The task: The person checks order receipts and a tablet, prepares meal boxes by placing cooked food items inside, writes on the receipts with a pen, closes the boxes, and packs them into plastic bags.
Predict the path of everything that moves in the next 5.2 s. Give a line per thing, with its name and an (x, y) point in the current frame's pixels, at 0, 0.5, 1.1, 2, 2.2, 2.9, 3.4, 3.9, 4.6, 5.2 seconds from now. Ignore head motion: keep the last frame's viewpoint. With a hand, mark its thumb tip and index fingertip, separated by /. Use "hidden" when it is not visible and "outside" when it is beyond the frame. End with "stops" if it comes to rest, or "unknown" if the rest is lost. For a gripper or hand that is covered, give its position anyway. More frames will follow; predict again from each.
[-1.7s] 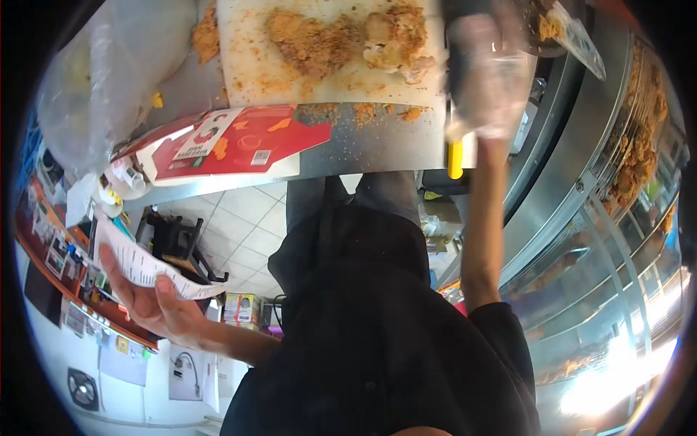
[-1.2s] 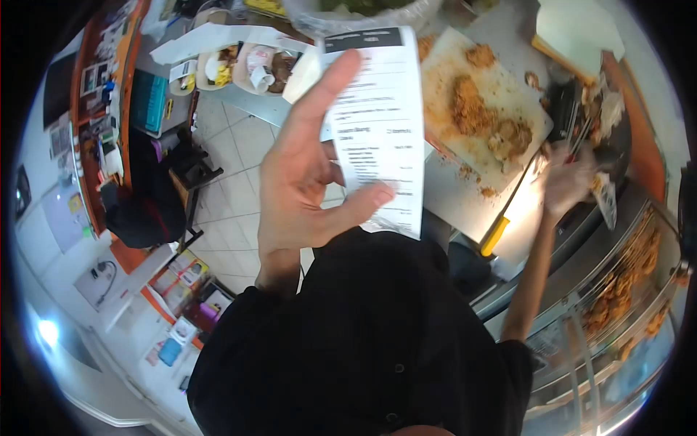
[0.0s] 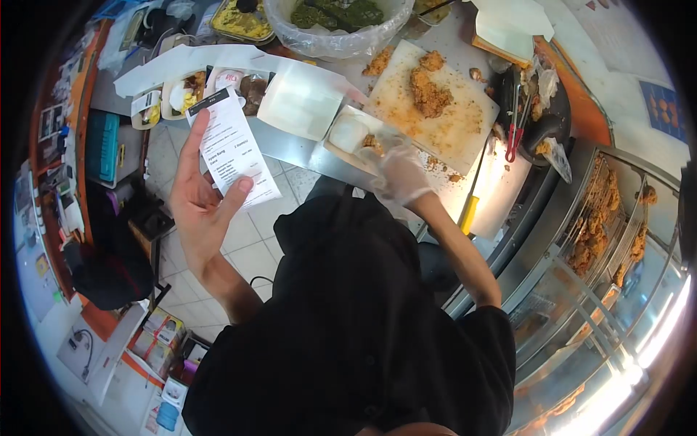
printed order receipt: (232, 149) (237, 221) (231, 229) (280, 147) (283, 143) (271, 146) (270, 144) (273, 146) (197, 117) hidden
large brown fried chicken piece: (429, 94) (429, 99) (421, 115) (291, 111) (294, 117) (283, 109) (283, 109) (295, 108) stops
small fried chicken piece: (432, 61) hidden hidden hidden hidden (286, 101) (434, 85) (431, 85) (431, 85) hidden
red and white meal box with rice: (357, 142) (373, 146) (373, 146) (373, 146) (373, 146) (373, 146) (373, 146) (373, 146) (373, 146) hidden
red and white meal box: (301, 100) (301, 100) (301, 100) (305, 104) (310, 113) (296, 106) (296, 106) (295, 108) (277, 107) (277, 107)
left hand: (251, 177)/(205, 113) (304, 287)/(179, 172) (276, 271)/(172, 200) (272, 113)/(267, 127) (273, 115)/(277, 127) (265, 118)/(273, 136) (266, 117)/(273, 133) (265, 121)/(274, 136) (193, 129)/(199, 93) unknown
right hand: (376, 165)/(375, 150) (407, 71)/(420, 62) (416, 117)/(417, 100) (292, 117)/(301, 110) (304, 115)/(312, 108) (271, 92)/(275, 79) (428, 76)/(445, 69) (286, 126)/(295, 123) (256, 108)/(270, 91) (239, 1)/outside

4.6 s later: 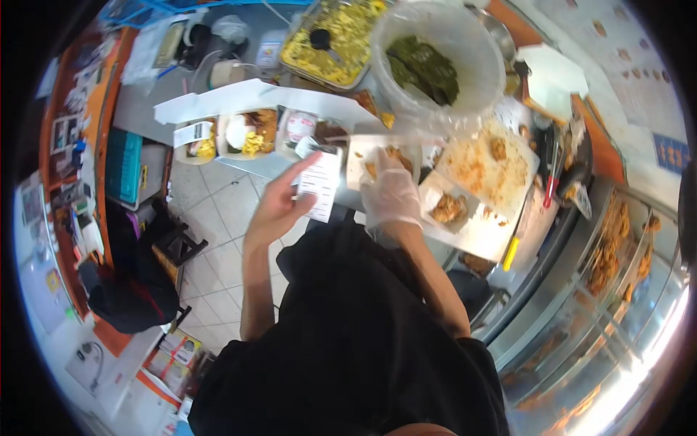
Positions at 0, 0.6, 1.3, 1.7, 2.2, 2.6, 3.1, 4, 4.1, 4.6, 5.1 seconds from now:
printed order receipt: (319, 185) (86, 80) (72, 76) (96, 56) (125, 41) (204, 44) (266, 54) (276, 62) stops
small black egg scoop: (320, 39) (311, 39) (333, 29) (360, 51) (312, 57) outside (373, 3) (369, 31) (360, 48) (303, 56) (331, 31)
left hand: (317, 200)/(317, 157) (98, 114)/(75, 69) unknown
right hand: (372, 177)/(383, 159) (317, 37)/(321, 35) (337, 37)/(344, 19) (360, 68)/(363, 54) (306, 69)/(302, 67) (341, 5)/(349, 8) (365, 14)/(378, 9) (357, 50)/(377, 38) (344, 66)/(356, 58) (294, 73)/(310, 73) (314, 31)/(327, 32)

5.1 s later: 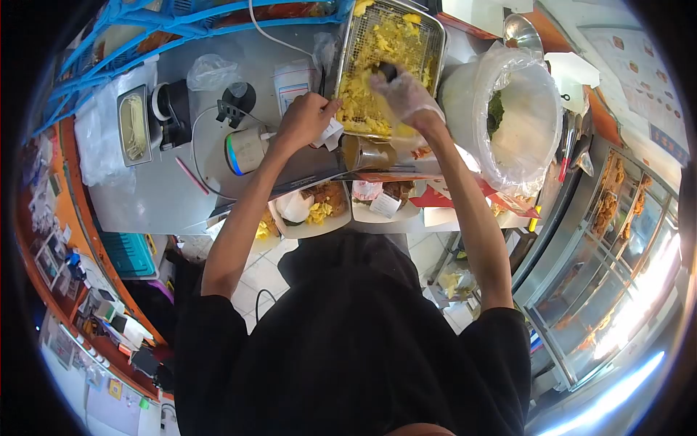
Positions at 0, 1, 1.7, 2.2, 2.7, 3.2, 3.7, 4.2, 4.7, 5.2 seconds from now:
printed order receipt: (330, 133) (324, 131) (312, 141) (317, 138) (321, 134) (350, 192) (490, 328) (505, 397) (417, 374) (436, 368)
small black egg scoop: (387, 72) (395, 4) (396, 17) (348, 110) (407, 103) (481, 230) (450, 206) (439, 207) (521, 216) (392, 75)
metal tray of scrambled egg: (389, 70) (389, 67) (388, 66) (390, 65) (389, 73) (491, 104) stops
left hand: (340, 103)/(322, 122) (337, 100)/(319, 115) (338, 99)/(322, 114) (338, 99)/(323, 113) (339, 101)/(320, 114) (342, 223)/(334, 146) (456, 348)/(499, 314) (491, 400)/(530, 399) (416, 394)/(391, 389) (438, 394)/(406, 379)
right hand: (371, 78)/(379, 71) (372, 10)/(402, 2) (378, 37)/(379, 24) (351, 123)/(356, 96) (396, 115)/(397, 109) (491, 232)/(481, 233) (446, 215)/(454, 208) (454, 231)/(458, 204) (516, 240)/(525, 216) (456, 70)/(459, 64)

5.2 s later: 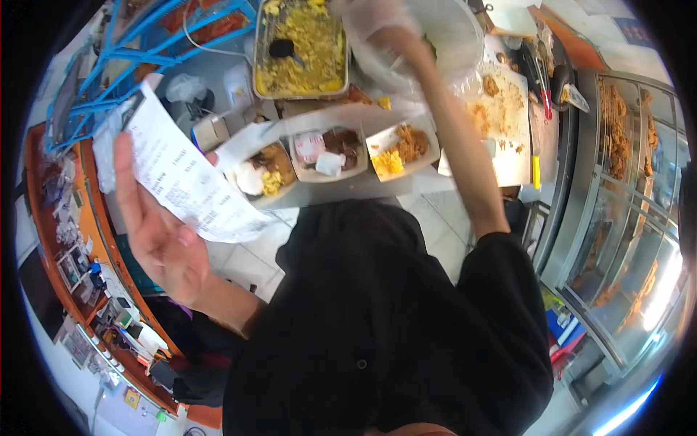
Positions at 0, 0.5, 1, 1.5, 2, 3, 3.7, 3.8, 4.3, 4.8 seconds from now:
printed order receipt: (183, 174) (228, 97) outside outside outside (232, 30) (267, 27) (257, 29) (280, 36) (280, 37)
long black spoon: hidden hidden hidden hidden (406, 13) (431, 31) (419, 36) (418, 36) (410, 39) (409, 36)
left hand: (190, 225)/(131, 140) (218, 130)/(180, 58) (149, 37)/outside (127, 38)/outside (148, 16)/outside (148, 35)/(184, 1) (200, 18)/outside (189, 25)/outside (222, 22)/(245, 5) (223, 24)/(241, 4)
right hand: (332, 16)/(340, 12) (391, 53)/(398, 55) (389, 62)/(396, 60) (397, 17)/(393, 24) (397, 20)/(399, 21) (416, 27)/(401, 30) (410, 61)/(407, 57) (399, 66)/(391, 59) (390, 59)/(382, 50) (383, 39)/(377, 47)

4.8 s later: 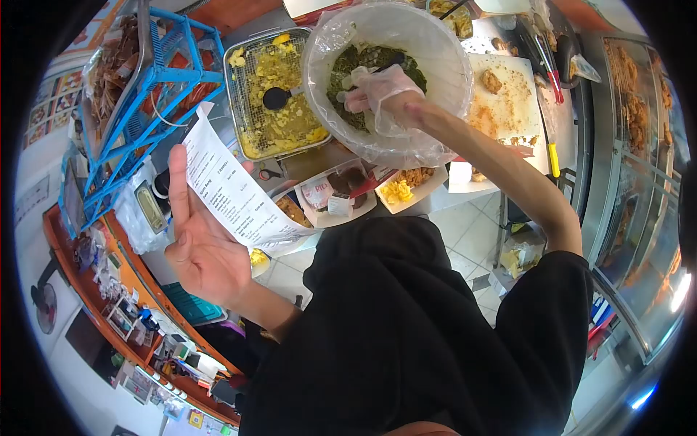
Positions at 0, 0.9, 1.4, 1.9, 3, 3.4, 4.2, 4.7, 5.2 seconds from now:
printed order receipt: (231, 192) (251, 244) (275, 267) hidden (342, 258) (300, 299) (212, 409) (177, 350) (142, 303)
long black spoon: (383, 68) (488, 96) (497, 174) (471, 185) (504, 208) (532, 167) hidden hidden hidden
left hand: (175, 236)/(180, 153) (210, 304)/(186, 201) (242, 326)/(206, 232) unknown
right hand: (355, 82)/(353, 88) (481, 86)/(457, 85) (514, 177)/(499, 170) (473, 182)/(465, 180) (501, 203)/(499, 197) (528, 171)/(519, 159) (197, 302)/(191, 302) (150, 312)/(152, 306) (137, 276)/(132, 272)

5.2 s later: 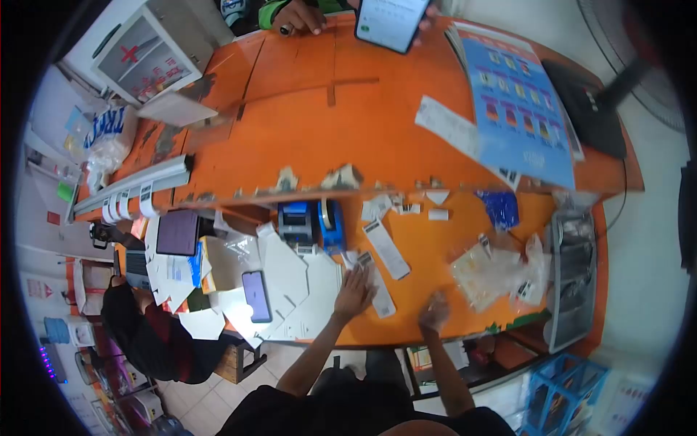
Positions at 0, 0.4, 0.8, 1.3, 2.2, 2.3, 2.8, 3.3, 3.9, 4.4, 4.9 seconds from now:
printed order receipt: (374, 286) (375, 281) (375, 280) (401, 267) (560, 352) (551, 381) outside outside outside outside outside
left hand: (373, 287)/(363, 265) (377, 285)/(365, 263) (376, 286)/(364, 263) (395, 276)/(401, 263) (564, 351)/(574, 320) (554, 384)/(571, 345) outside outside outside outside outside
right hand: (427, 302)/(436, 291) (422, 304)/(434, 290) (422, 304)/(434, 293) (428, 303)/(432, 296) (452, 310)/(454, 310) (464, 323)/(467, 321) outside outside outside outside outside

